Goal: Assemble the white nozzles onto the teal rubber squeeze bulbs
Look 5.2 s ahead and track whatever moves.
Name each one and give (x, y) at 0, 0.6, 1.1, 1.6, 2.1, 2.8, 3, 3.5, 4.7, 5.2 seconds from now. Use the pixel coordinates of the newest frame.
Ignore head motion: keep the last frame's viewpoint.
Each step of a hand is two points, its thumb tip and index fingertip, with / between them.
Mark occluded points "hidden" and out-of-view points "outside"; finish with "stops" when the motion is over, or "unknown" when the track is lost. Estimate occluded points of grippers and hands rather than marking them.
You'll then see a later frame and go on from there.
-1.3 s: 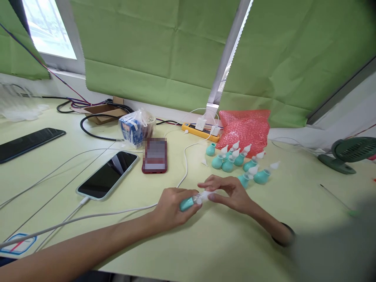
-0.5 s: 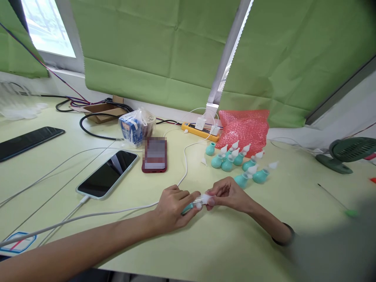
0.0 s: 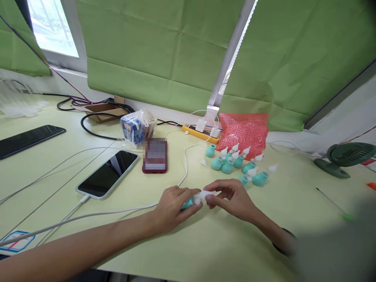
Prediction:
teal squeeze bulb with white nozzle: (189, 203) (196, 162) (194, 158) stops
clear plastic connector: (234, 188) (234, 188) (234, 188) (234, 188) (234, 188) (234, 188) (234, 188) (232, 190) (207, 192) (206, 193)
left hand: (200, 205)/(202, 195) (187, 193)/(191, 177) (189, 201)/(198, 194) (191, 203)/(200, 200) (196, 199)/(201, 193) (195, 197)/(199, 198) (194, 197)/(198, 197) (193, 194)/(195, 192) (197, 191)/(198, 194) (195, 190)/(196, 191)
right hand: (206, 199)/(203, 194) (209, 154)/(212, 162) (203, 147)/(204, 144) (216, 179)/(210, 179) (209, 190)/(207, 191) (231, 196)/(221, 184) (243, 196)/(227, 182) (239, 193)/(233, 194) (202, 196)/(205, 195) (202, 196)/(201, 198)

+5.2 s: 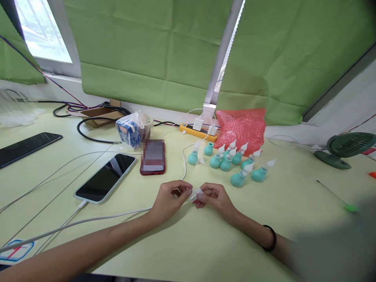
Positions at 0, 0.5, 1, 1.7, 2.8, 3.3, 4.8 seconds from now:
left hand: (192, 190)/(193, 191) (193, 195)/(195, 196) (196, 192)/(197, 194) (197, 205)/(195, 195) (197, 199)/(196, 198) (196, 192)/(197, 200) (198, 199)/(191, 194)
right hand: (198, 196)/(199, 197) (197, 199)/(196, 198) (199, 198)/(197, 195) (198, 203)/(193, 189) (198, 204)/(192, 191) (197, 204)/(192, 199) (210, 145)/(209, 140)

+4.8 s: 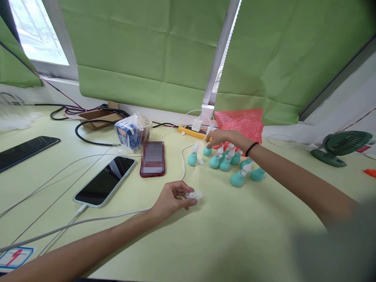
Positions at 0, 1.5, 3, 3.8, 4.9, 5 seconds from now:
clear plastic connector: (194, 196) (195, 194) (189, 187) (190, 191) (195, 202) (194, 201)
teal squeeze bulb: (207, 150) (208, 198) (182, 205) (180, 196) (185, 207) (184, 205)
white nozzle: (201, 162) (201, 162) (201, 162) (202, 181) (203, 199) (202, 198)
left hand: (198, 201)/(192, 196) (198, 196)/(198, 196) (192, 186)/(195, 189) (196, 197)/(191, 191) (201, 209)/(203, 202) (201, 207)/(203, 203)
right hand: (209, 146)/(208, 141) (207, 196)/(206, 197) (201, 182)/(198, 170) (206, 182)/(205, 182) (208, 201)/(202, 200) (208, 201)/(201, 198)

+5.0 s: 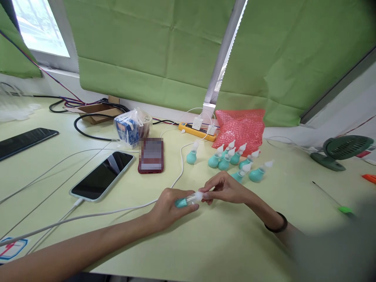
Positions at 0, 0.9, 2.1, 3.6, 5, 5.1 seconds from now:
clear plastic connector: (192, 199) (190, 195) (206, 154) stops
teal squeeze bulb: (182, 203) (180, 200) (202, 162) stops
white nozzle: (200, 196) (200, 191) (209, 148) stops
teal squeeze bulb with clear neck: (213, 161) (213, 161) (213, 161) (182, 199) (181, 201) (182, 204)
teal squeeze bulb with clear neck: (224, 164) (224, 164) (224, 164) (193, 228) (182, 230) (181, 233)
white nozzle: (220, 149) (220, 149) hidden (193, 179) (195, 183) (199, 187)
white nozzle: (231, 151) (231, 151) hidden (201, 197) (203, 184) (203, 184)
left hand: (198, 205)/(200, 201) (197, 201)/(199, 197) (184, 187)/(189, 188) (199, 211)/(195, 202) (194, 222)/(191, 210) (194, 226)/(192, 214)
right hand: (205, 199)/(199, 197) (201, 196)/(196, 188) (213, 145)/(213, 146) (192, 183)/(195, 190) (204, 176)/(208, 179) (210, 176)/(210, 181)

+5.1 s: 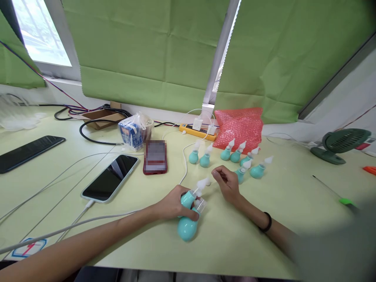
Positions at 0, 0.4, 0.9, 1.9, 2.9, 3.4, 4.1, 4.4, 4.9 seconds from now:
teal squeeze bulb with clear neck: (187, 201) (190, 203) (189, 207) (184, 200) (182, 204) stops
teal squeeze bulb with clear neck: (187, 228) (188, 230) (188, 233) (197, 214) (193, 218) (193, 220) (194, 217) stops
white nozzle: (202, 184) (204, 188) (210, 177) (192, 178) stops
left hand: (199, 220)/(197, 209) (199, 223)/(195, 214) (196, 226)/(195, 217) (198, 195)/(203, 196) (200, 204)/(197, 205) (201, 205)/(200, 204) (198, 201)/(192, 203) (199, 202)/(191, 205) (199, 201)/(193, 202)
right hand: (212, 173)/(213, 178) (209, 179)/(213, 195) (210, 175)/(218, 184) (203, 189)/(199, 190) (202, 197)/(202, 193) (201, 197)/(199, 197) (202, 197)/(197, 196) (203, 197)/(198, 197) (202, 195)/(201, 197)

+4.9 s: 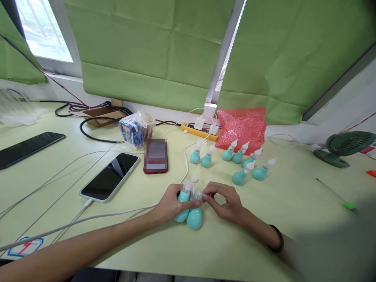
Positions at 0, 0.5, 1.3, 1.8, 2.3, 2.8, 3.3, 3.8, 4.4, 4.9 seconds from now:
teal squeeze bulb with clear neck: (194, 219) (194, 218) (194, 213) (196, 216) (195, 214) (181, 225) (185, 223) (185, 222) (182, 218) (179, 209)
left hand: (202, 203)/(195, 203) (201, 203)/(192, 203) (200, 199)/(195, 200) (196, 206)/(190, 210) (200, 203)/(191, 209) (196, 211)/(185, 207) (203, 215)/(193, 203) (205, 213)/(194, 205) (200, 214)/(194, 207) (196, 207)/(193, 196)
right hand: (205, 197)/(203, 198) (203, 195)/(202, 198) (216, 177)/(215, 178) (195, 202)/(194, 200) (200, 200)/(194, 199) (198, 196)/(196, 198) (210, 199)/(205, 197) (213, 199)/(206, 199) (215, 201)/(212, 205) (221, 190)/(220, 193)

